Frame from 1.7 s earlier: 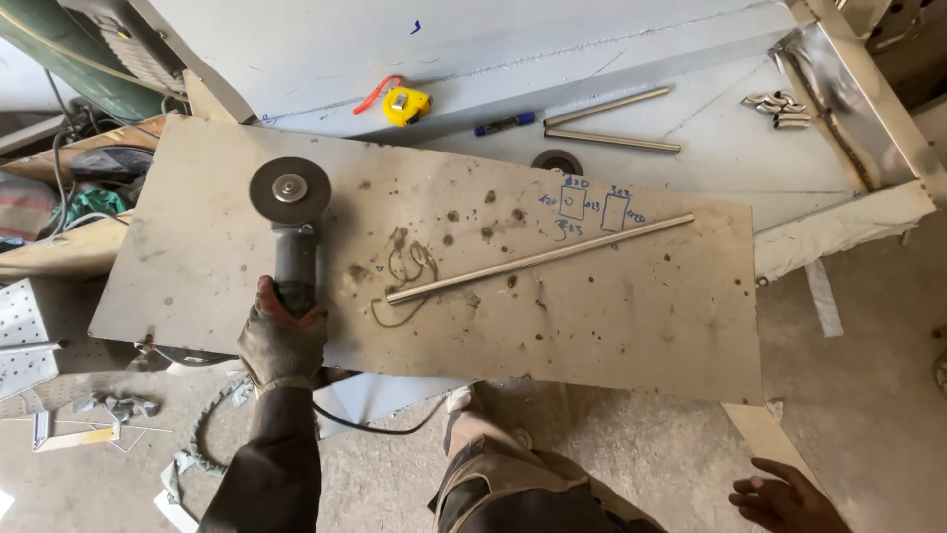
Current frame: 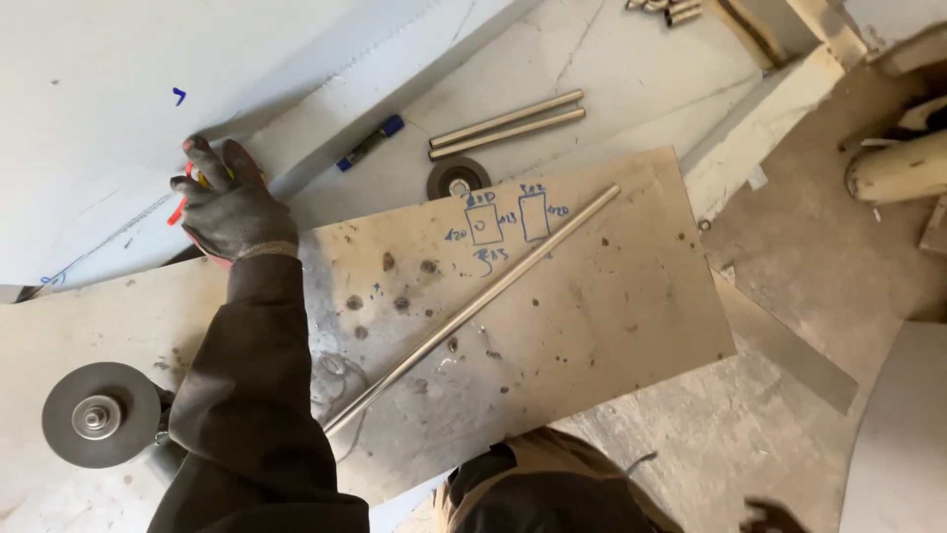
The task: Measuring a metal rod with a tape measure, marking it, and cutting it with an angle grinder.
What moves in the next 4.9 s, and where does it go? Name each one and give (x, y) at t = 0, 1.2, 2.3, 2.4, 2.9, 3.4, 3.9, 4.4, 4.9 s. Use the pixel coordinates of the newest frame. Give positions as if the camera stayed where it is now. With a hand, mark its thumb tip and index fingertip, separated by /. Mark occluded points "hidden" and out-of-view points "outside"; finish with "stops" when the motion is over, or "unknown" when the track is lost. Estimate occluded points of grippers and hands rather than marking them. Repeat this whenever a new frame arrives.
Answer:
yellow tape measure: (225, 190) (484, 362) outside outside (345, 511) outside outside (331, 513) (320, 521)
blue marker pen: (370, 144) (370, 144) (379, 161) (376, 146) (582, 190) (571, 202) (514, 58) (596, 250) (602, 268)
blue marker cap: (392, 126) (392, 126) hidden hidden (558, 144) (546, 156) (457, 89) (474, 178) hidden
left hand: (269, 190)/(224, 145) (529, 339)/(513, 332) (358, 512)/(367, 507) (360, 503)/(372, 498) (364, 450)/(375, 442) (347, 462)/(363, 456) (326, 487)/(341, 480) (353, 456)/(366, 451) (352, 452)/(360, 463)
right hand: (744, 521)/(748, 484) (576, 189)/(575, 191) (391, 148)/(386, 142) (386, 137)/(386, 130) (576, 203)/(562, 211) (571, 214)/(547, 202) (524, 59)/(521, 20) (567, 236)/(587, 234) (568, 255)/(578, 254)

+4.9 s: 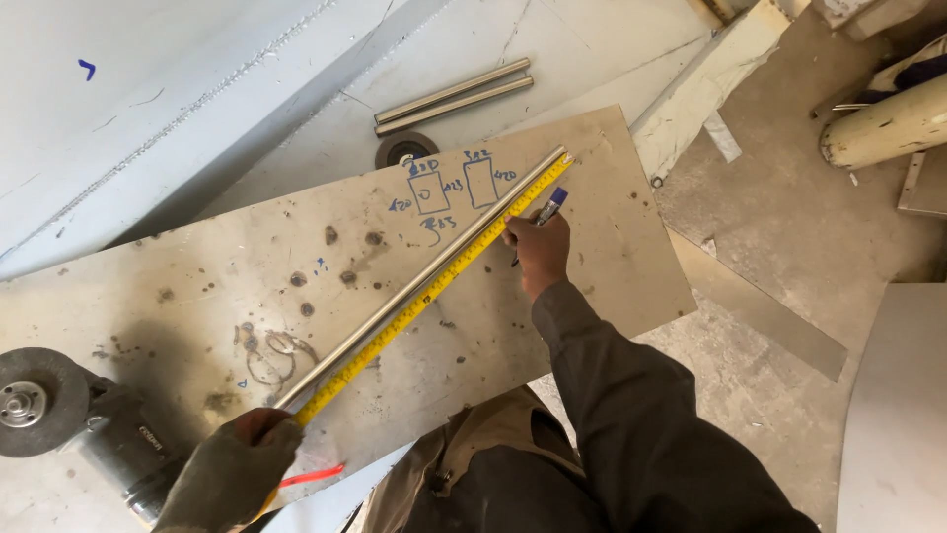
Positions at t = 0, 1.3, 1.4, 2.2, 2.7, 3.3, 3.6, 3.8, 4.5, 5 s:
yellow tape measure: (254, 492) (214, 505) (214, 505) (225, 502) (257, 489) (266, 486) (264, 487) (261, 483) stops
blue marker pen: (540, 222) (471, 216) (471, 215) (535, 227) (525, 218) (522, 222) (508, 197) (469, 212) (444, 243) (439, 241)
left hand: (292, 424)/(305, 436) (247, 439)/(266, 434) (245, 443)/(266, 438) (254, 446)/(277, 435) (286, 434)/(308, 422) (289, 435)/(304, 425) (287, 441)/(301, 425) stops
right hand: (508, 213)/(518, 212) (520, 166)/(490, 196) (519, 163)/(489, 194) (527, 206)/(545, 206) (503, 213)/(532, 203) (516, 207)/(533, 188) (540, 173)/(523, 162) (491, 188)/(472, 194) (447, 248)/(453, 240) (440, 246)/(450, 241)

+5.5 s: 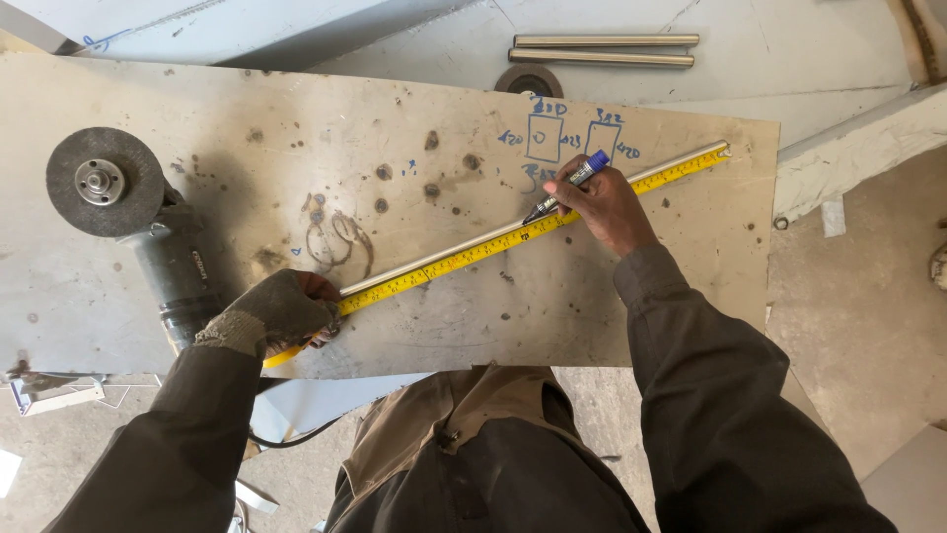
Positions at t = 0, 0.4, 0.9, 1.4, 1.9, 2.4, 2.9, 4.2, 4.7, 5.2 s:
yellow tape measure: (280, 349) (279, 348) (269, 356) (363, 295) (291, 232) (260, 218) stops
blue marker pen: (567, 188) (565, 187) (600, 162) (457, 193) (495, 194) (481, 195) (667, 187) outside (540, 114) (475, 175)
blue marker cap: hidden hidden hidden hidden hidden hidden hidden outside (456, 30) (424, 63)
left hand: (326, 325)/(341, 306) (327, 325)/(341, 307) (323, 325)/(335, 311) (430, 272)/(426, 258) (394, 216)/(332, 170) (400, 199)/(393, 170) (566, 68)/(577, 55) outside (414, 38)/(467, 15) (414, 93)/(420, 33)
right hand: (546, 190)/(554, 190) (546, 192)/(553, 190) (574, 165)/(566, 149) (469, 199)/(445, 188) (465, 210)/(466, 163) (466, 237)/(454, 187) (644, 219)/(631, 205) outside (528, 143)/(524, 117) (465, 214)/(477, 166)

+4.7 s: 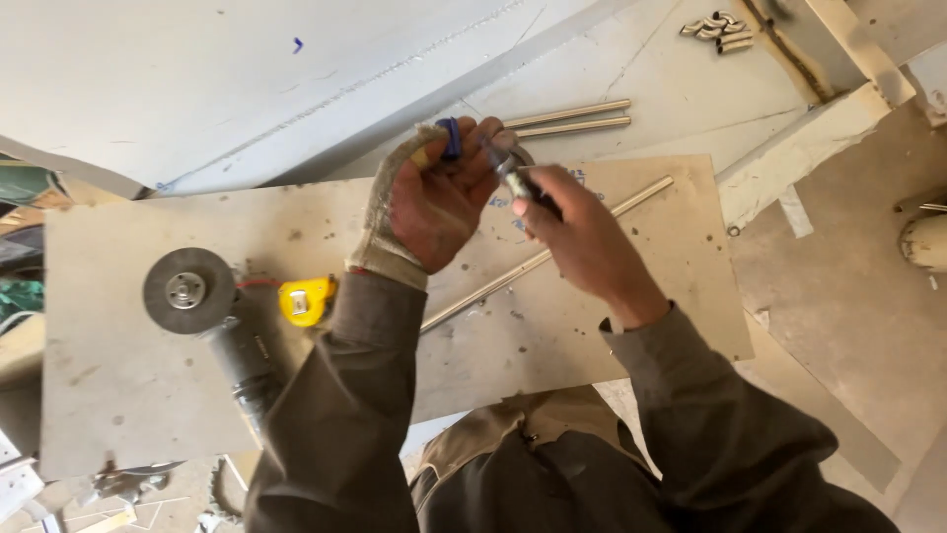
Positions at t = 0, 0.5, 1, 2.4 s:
blue marker pen: (521, 185) (484, 234) (475, 228) (490, 107)
blue marker cap: (448, 138) (429, 163) (454, 171) (511, 95)
left hand: (426, 151)/(460, 132) (434, 186)/(432, 148) (450, 202)/(457, 164) (283, 373)/(240, 375)
right hand: (517, 205)/(511, 189) (483, 259)/(485, 226) (483, 247)/(480, 250) (541, 263)/(527, 259)

